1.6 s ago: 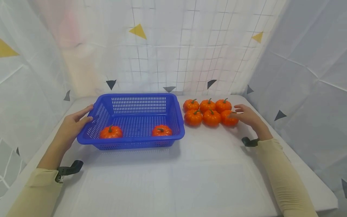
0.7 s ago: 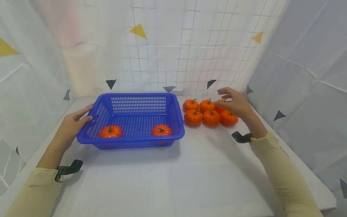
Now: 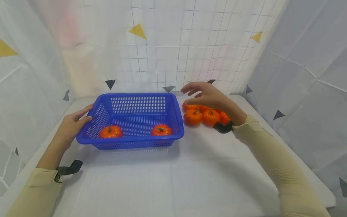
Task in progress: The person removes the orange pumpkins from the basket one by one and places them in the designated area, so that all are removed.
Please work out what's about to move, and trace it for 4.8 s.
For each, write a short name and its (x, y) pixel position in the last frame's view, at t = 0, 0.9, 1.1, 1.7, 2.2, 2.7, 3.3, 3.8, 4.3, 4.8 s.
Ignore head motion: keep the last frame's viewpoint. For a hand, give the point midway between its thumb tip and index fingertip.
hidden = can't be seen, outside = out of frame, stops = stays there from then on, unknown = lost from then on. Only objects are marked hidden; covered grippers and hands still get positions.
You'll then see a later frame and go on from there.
right hand: (186, 99) (155, 113) (145, 114) (131, 116) (124, 121) (116, 125) (113, 131) (112, 135) (111, 135) (114, 128)

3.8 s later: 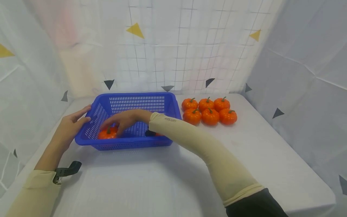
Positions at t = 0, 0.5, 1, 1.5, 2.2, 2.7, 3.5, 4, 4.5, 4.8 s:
small orange pumpkin: (109, 134) (109, 133) (113, 128) (117, 123) (119, 121) (124, 113) (137, 107) (141, 106) (150, 103) (158, 102)
right hand: (111, 135) (110, 135) (113, 128) (117, 121) (119, 120) (124, 112) (136, 105) (143, 104) (151, 102) (159, 101)

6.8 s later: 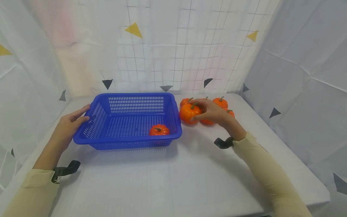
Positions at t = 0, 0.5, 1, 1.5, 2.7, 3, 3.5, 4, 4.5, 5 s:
small orange pumpkin: (190, 113) (193, 121) (196, 128) (196, 130) stops
right hand: (193, 112) (196, 121) (198, 126) (198, 128) (201, 128) (200, 119) (178, 111) (161, 116) (157, 120) (158, 126)

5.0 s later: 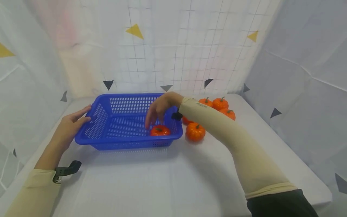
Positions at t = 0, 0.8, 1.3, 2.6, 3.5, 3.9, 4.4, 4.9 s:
small orange pumpkin: (160, 132) (160, 132) (155, 132) (145, 131) (145, 117) (144, 115) (148, 111) (159, 106)
right hand: (158, 126) (159, 132) (154, 132) (147, 134) (147, 116) (145, 113) (149, 107) (161, 102)

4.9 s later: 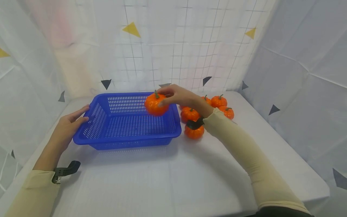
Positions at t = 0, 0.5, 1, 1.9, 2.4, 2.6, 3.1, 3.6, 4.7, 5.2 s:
small orange pumpkin: (157, 105) (164, 102) (171, 100) (182, 100) (187, 101) (190, 101) (197, 103) (202, 106) (210, 114) (211, 117)
right hand: (159, 100) (166, 98) (172, 97) (184, 96) (190, 97) (192, 97) (199, 99) (205, 102) (215, 110) (217, 113)

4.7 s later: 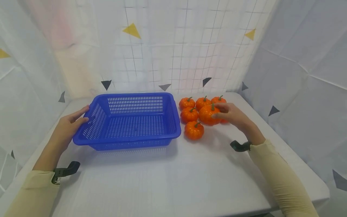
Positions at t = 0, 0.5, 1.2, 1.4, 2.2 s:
small orange pumpkin: (210, 115) (211, 118) (214, 124) (214, 125) (213, 128)
right hand: (215, 111) (217, 114) (219, 120) (218, 122) (217, 125)

